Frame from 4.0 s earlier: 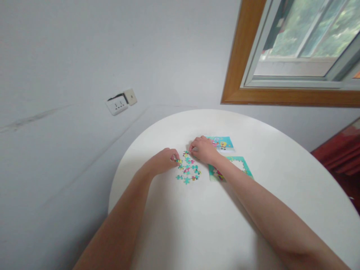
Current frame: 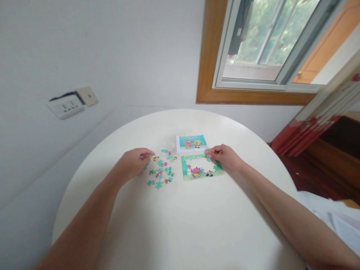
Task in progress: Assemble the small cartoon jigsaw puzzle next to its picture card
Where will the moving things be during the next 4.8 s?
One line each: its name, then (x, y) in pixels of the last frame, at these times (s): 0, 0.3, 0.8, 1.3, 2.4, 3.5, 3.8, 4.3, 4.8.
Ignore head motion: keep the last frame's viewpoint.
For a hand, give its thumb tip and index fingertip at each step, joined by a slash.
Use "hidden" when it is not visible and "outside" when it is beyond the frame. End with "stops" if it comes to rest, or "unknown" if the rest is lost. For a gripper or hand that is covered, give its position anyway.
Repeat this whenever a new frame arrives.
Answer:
yellow and green jigsaw piece: (152, 157) (152, 157) (152, 157) (152, 157) (187, 162) (200, 157) (202, 159) stops
left hand: (150, 159)/(153, 157) (149, 158)/(153, 157) (150, 158)/(153, 157) (150, 159)/(153, 157) (189, 163)/(187, 160) (203, 161)/(200, 156) (206, 166)/(202, 158) (204, 163)/(198, 163) (207, 162)/(203, 162)
right hand: (209, 155)/(208, 156) (211, 154)/(208, 153) (210, 160)/(208, 156) (214, 158)/(209, 158) (213, 155)/(207, 154) (204, 156)/(203, 159) (204, 156)/(202, 159) (203, 155)/(204, 164) (203, 154)/(206, 160)

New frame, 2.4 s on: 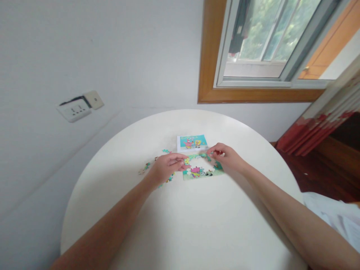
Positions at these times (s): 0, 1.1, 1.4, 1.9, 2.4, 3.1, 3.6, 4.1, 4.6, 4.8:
yellow and green jigsaw piece: (186, 161) (199, 156) (201, 159) (201, 160) (202, 157) (179, 151) (165, 165) (161, 164) stops
left hand: (187, 163)/(187, 159) (201, 161)/(199, 155) (205, 166)/(201, 158) (203, 162)/(197, 162) (205, 162)/(202, 162) (181, 151)/(179, 152) (163, 164)/(161, 167) (159, 160)/(162, 160) (151, 152)/(159, 151) (150, 152)/(158, 151)
right hand: (212, 154)/(206, 154) (203, 156)/(202, 159) (203, 156)/(201, 159) (201, 155)/(203, 163) (202, 153)/(205, 160) (205, 152)/(204, 158) (208, 151)/(207, 157) (188, 158)/(183, 159) (175, 152)/(173, 152) (170, 155)/(170, 151)

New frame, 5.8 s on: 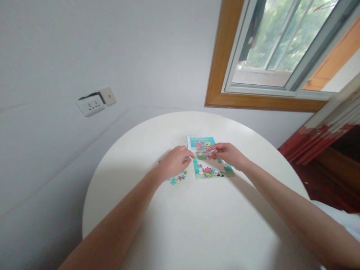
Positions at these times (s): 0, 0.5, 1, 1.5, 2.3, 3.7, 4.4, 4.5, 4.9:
pink and teal jigsaw piece: (207, 151) (209, 159) (207, 163) stops
left hand: (189, 159)/(195, 159) (199, 170)/(205, 170) (199, 172)/(208, 174) (200, 173)/(207, 174) (201, 173)/(208, 174) (194, 159)/(200, 157) (170, 155)/(172, 156) (171, 157)/(172, 157) (173, 163)/(174, 160)
right hand: (210, 156)/(207, 152) (210, 158)/(213, 160) (212, 164)/(210, 165) (211, 164)/(209, 165) (209, 164)/(208, 163) (215, 160)/(211, 161) (226, 153)/(221, 152) stops

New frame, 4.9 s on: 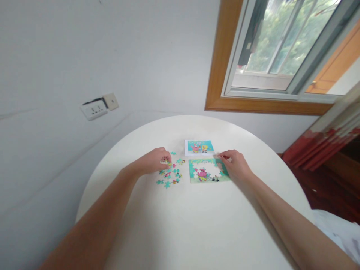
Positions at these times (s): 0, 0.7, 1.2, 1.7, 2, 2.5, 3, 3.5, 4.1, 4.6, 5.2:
yellow and green jigsaw piece: (169, 165) (170, 156) (176, 155) (174, 155) (174, 153) (179, 152) (203, 163) (204, 166) (204, 164) (200, 163) (201, 164)
left hand: (168, 166)/(170, 163) (171, 155)/(169, 160) (178, 156)/(176, 158) (175, 157)/(173, 159) (174, 155)/(176, 154) (180, 155)/(178, 153) (196, 165)/(202, 162) (200, 169)/(204, 167) (202, 170)/(202, 167) (200, 169)/(202, 160) (201, 168)/(203, 161)
right hand: (222, 157)/(217, 157) (222, 156)/(218, 156) (223, 156)/(218, 156) (222, 156)/(218, 156) (222, 156)/(218, 156) (222, 155)/(218, 156) (205, 161)/(204, 177) (206, 161)/(205, 170) (208, 158)/(207, 173) (206, 163)/(203, 170) (205, 163)/(203, 171)

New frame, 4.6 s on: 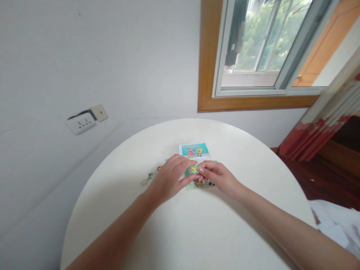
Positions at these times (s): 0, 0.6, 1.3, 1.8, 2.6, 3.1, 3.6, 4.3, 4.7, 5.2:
yellow and green jigsaw piece: (194, 170) (194, 171) (195, 171) (195, 170) (195, 170) (195, 173) (208, 162) (215, 164) (215, 166) (210, 171)
left hand: (195, 175)/(195, 166) (195, 175)/(197, 167) (194, 175)/(197, 167) (195, 175)/(197, 167) (194, 175)/(196, 166) (198, 180)/(197, 171) (191, 174)/(196, 167) (187, 178)/(193, 178) (189, 178)/(192, 179) (188, 174)/(191, 174)
right hand: (199, 169)/(198, 177) (198, 169)/(197, 177) (199, 169)/(198, 177) (198, 170)/(198, 178) (198, 169)/(200, 179) (197, 171)/(200, 178) (209, 158)/(210, 165) (217, 163)/(218, 167) (216, 163)/(218, 167) (211, 168)/(213, 172)

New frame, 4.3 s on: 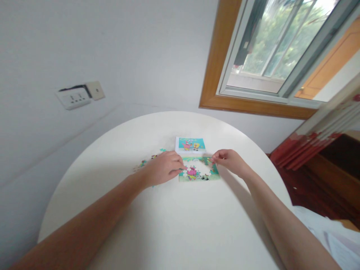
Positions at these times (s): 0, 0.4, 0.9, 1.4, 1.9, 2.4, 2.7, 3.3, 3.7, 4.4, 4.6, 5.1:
yellow and green jigsaw piece: (210, 160) (210, 162) (204, 166) (203, 163) (209, 159) (207, 163) (209, 164) (208, 166) stops
right hand: (212, 159)/(212, 163) (211, 159)/(213, 164) (206, 163)/(207, 167) (207, 165)/(207, 166) (212, 159)/(209, 158) (212, 161)/(206, 161) (213, 164)/(205, 163) (212, 169)/(202, 163) (212, 169)/(210, 165) (212, 167)/(208, 167) (213, 166)/(209, 166) (216, 164)/(207, 167)

